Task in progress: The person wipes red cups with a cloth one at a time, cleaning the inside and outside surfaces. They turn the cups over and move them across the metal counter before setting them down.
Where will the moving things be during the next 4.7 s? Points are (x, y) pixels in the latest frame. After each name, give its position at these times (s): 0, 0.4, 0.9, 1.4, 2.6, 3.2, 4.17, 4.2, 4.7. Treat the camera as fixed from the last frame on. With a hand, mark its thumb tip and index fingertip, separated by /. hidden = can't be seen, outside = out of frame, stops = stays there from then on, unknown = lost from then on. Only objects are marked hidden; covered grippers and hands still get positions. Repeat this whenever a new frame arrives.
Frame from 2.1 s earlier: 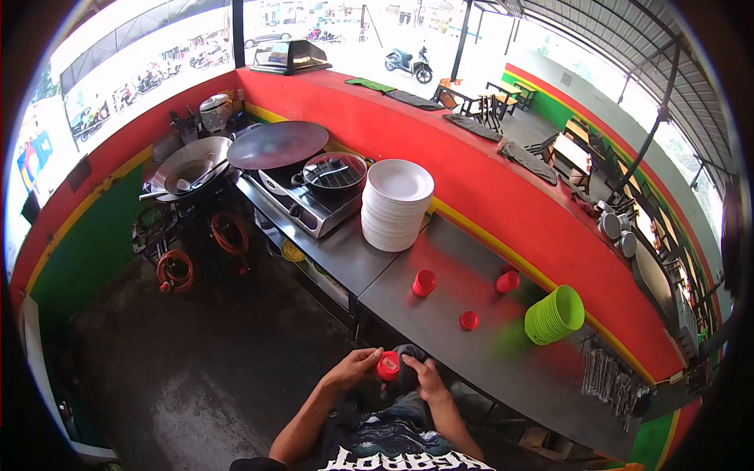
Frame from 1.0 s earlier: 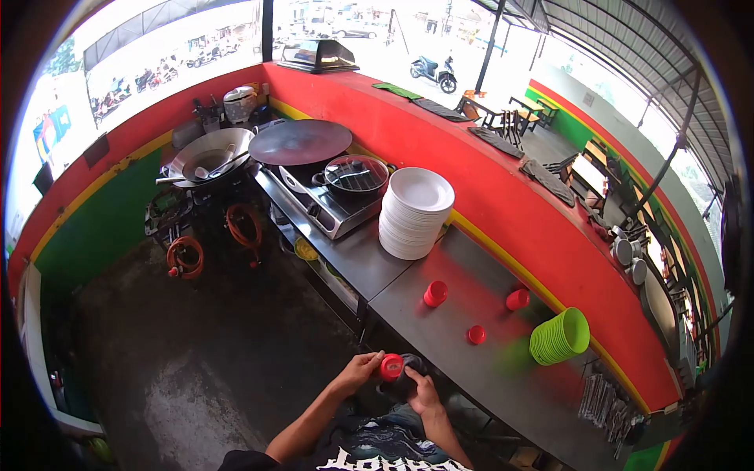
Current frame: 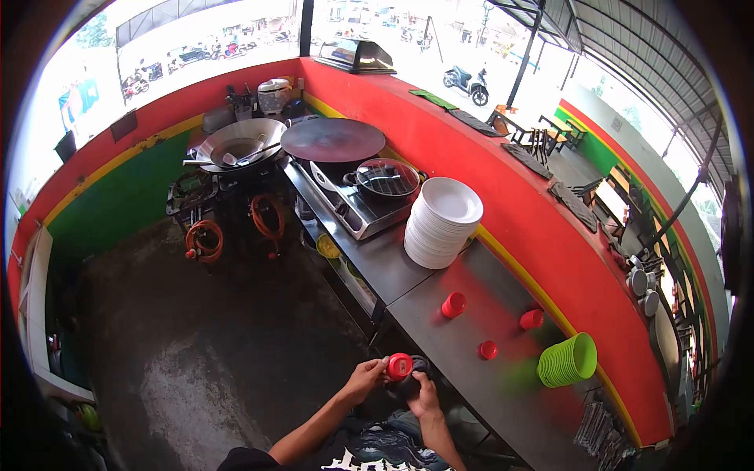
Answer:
dark grey cloth: (412, 379) (396, 393) (393, 394) (408, 375) (412, 371) (417, 371) (473, 348) (474, 345) (476, 320)
small red cup: (399, 366) (389, 378) (384, 379) (393, 376) hidden (381, 357) (443, 349) (446, 346) (458, 304)
left hand: (384, 354)/(392, 369) (380, 359)/(388, 373) (372, 361)/(385, 373) (378, 364)/(389, 369) (403, 364)/(407, 371) (370, 337)/(392, 343) (466, 329)/(458, 329) (469, 328)/(461, 327) (476, 288)/(474, 287)
right hand: (415, 373)/(407, 365) (406, 382)/(396, 375) (400, 387)/(390, 375) (407, 382)/(401, 371) (395, 377)/(405, 364) (415, 368)/(416, 360) (464, 344)/(466, 339) (465, 342)/(467, 338) (476, 308)/(478, 308)

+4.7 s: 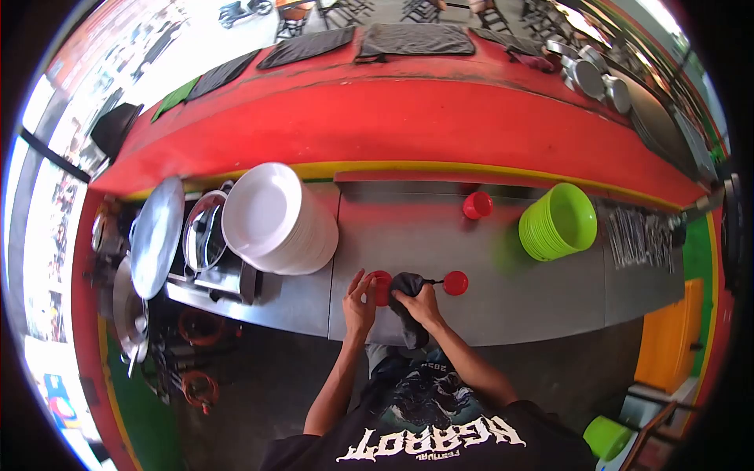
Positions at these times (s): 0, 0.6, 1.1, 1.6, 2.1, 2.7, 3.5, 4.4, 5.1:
dark grey cloth: (408, 300) (397, 295) (413, 320) (433, 325) (453, 312) (474, 309) (483, 375) (541, 380) (541, 383)
small red cup: (455, 283) (455, 283) (455, 283) (455, 283) (455, 281) (467, 311) (470, 378) (525, 388) (528, 395)
left hand: (373, 280)/(371, 274) (369, 269)/(379, 267) (376, 274)/(379, 267) (427, 299)/(430, 287) (453, 277)/(447, 269) (471, 314)/(466, 300) (477, 389)/(476, 368) (526, 392)/(525, 375) (519, 398)/(522, 390)
right hand: (396, 290)/(399, 283) (385, 291)/(394, 286) (425, 312)/(429, 309) (454, 315)/(457, 318) (466, 296)/(468, 294) (467, 309)/(470, 298) (479, 383)/(482, 377) (546, 369)/(546, 373) (542, 398)/(539, 381)

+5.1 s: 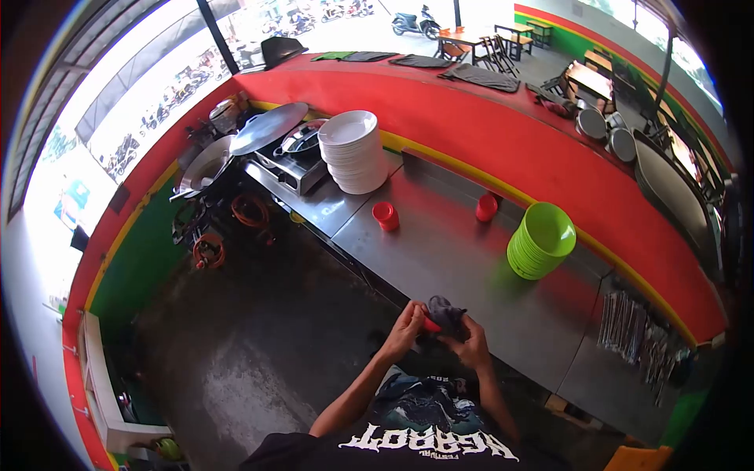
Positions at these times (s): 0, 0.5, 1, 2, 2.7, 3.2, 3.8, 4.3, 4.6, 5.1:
dark grey cloth: (447, 318) (463, 333) (473, 343) (473, 342) (473, 339) (473, 339) (476, 340) (465, 350) (462, 335) (469, 334)
small red cup: (429, 320) (446, 329) (462, 336) (461, 332) (462, 336) (463, 339) (466, 337) (452, 351) (453, 340) (446, 335)
left hand: (418, 307)/(427, 313) (451, 330)/(444, 333) (450, 333)/(453, 335) (454, 323)/(458, 333) (464, 334)/(457, 337) (464, 335)/(454, 344) (462, 344)/(458, 346) (451, 353)/(448, 357) (445, 330)/(452, 337) (438, 331)/(444, 330)
right hand: (440, 339)/(445, 314) (455, 344)/(462, 326) (472, 345)/(479, 327) (472, 342)/(472, 320) (469, 337)/(470, 321) (469, 339)/(471, 319) (482, 334)/(479, 320) (463, 349)/(464, 328) (451, 350)/(455, 326) (459, 337)/(465, 318)

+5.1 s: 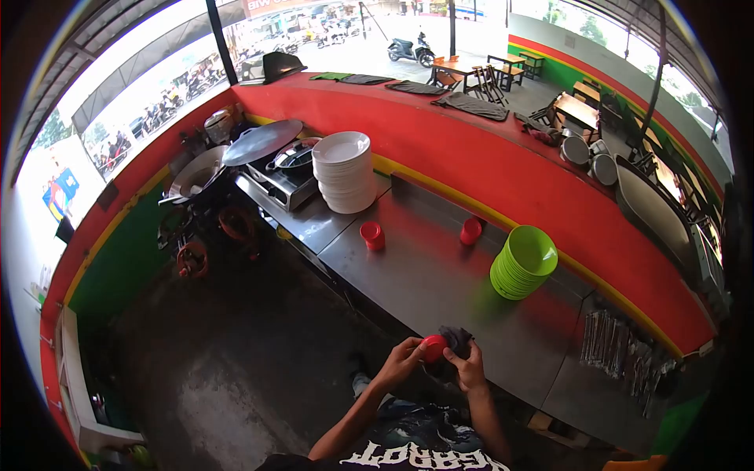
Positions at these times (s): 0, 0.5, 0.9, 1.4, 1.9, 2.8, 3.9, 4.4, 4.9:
dark grey cloth: (455, 346) (444, 351) (432, 353) (434, 349) (448, 344) (448, 322) (379, 262) (378, 249) (377, 254)
small red cup: (432, 347) (418, 344) (424, 356) (416, 345) (422, 331) (425, 312) (367, 224) (368, 226) (373, 230)
left hand: (424, 344)/(429, 344) (412, 346)/(413, 347) (430, 368)/(424, 358) (426, 359)/(420, 334) (432, 350)/(415, 309) (430, 329)/(422, 293) (373, 235)/(359, 216) (362, 221)/(361, 219) (361, 218)/(370, 227)
right hand: (445, 349)/(451, 331) (440, 349)/(444, 334) (437, 346)/(428, 346) (429, 346)/(429, 336) (442, 330)/(448, 324) (440, 318)/(442, 325) (385, 239)/(395, 249) (382, 223)/(393, 230) (381, 221)/(381, 231)

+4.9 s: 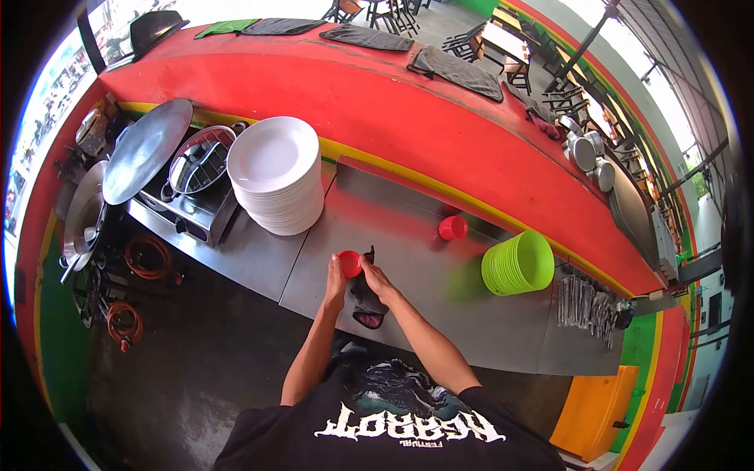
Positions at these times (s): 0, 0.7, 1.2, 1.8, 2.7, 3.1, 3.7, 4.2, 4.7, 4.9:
dark grey cloth: (366, 297) (378, 300) (423, 328) (430, 320) (385, 316) (443, 328) (388, 312) (394, 321) (393, 322) (402, 322)
left hand: (332, 255)/(338, 254) (311, 275)/(323, 275) (352, 298)/(362, 304) (362, 320)/(340, 296) (362, 328)/(339, 297) unknown
right hand: (361, 256)/(356, 258) (394, 280)/(386, 281) (452, 322)/(458, 323) (440, 306)/(462, 299) (380, 328)/(384, 306) (453, 320)/(465, 306) (378, 314)/(383, 291) (383, 328)/(395, 306) (392, 322)/(398, 309) (413, 316)/(417, 307)

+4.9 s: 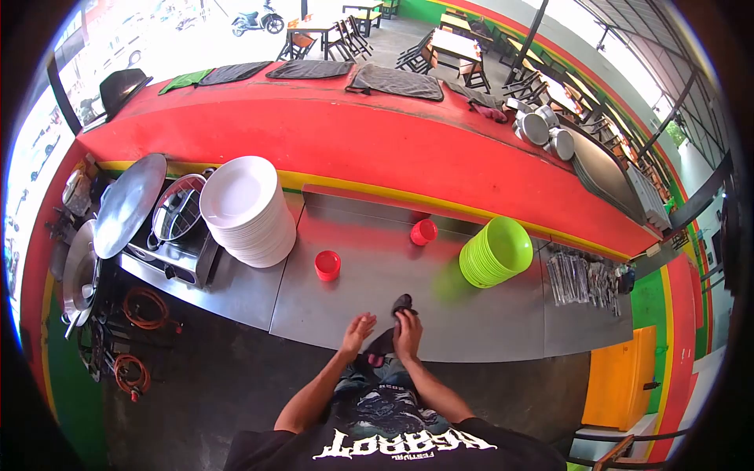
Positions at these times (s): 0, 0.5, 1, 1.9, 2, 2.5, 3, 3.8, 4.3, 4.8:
dark grey cloth: (389, 331) (416, 318) (416, 318) (416, 318) (416, 318) (416, 318) (416, 318) (406, 325) (415, 313) (406, 336)
stack of red cups: (423, 232) (423, 232) (423, 230) (420, 264) (422, 270) (428, 279) (432, 277) (422, 278) stops
small red cup: hidden hidden hidden hidden hidden (420, 275) (419, 272) (386, 297) (384, 306) (399, 329)
left hand: (362, 316)/(369, 313) (359, 306)/(366, 302) (395, 260)/(396, 259) (419, 256)/(418, 254) (418, 264)/(415, 261) (425, 274)/(418, 265) (426, 269)/(419, 259) (386, 297)/(387, 287) (392, 309)/(388, 296) (406, 340)/(399, 319)
right hand: (397, 323)/(399, 313) (424, 263)/(444, 247) (414, 233)/(434, 215) (425, 254)/(426, 251) (425, 262)/(427, 258) (430, 279)/(438, 278) (442, 270)/(445, 275) (409, 328)/(417, 310) (419, 320)/(424, 315) (403, 342)/(403, 332)

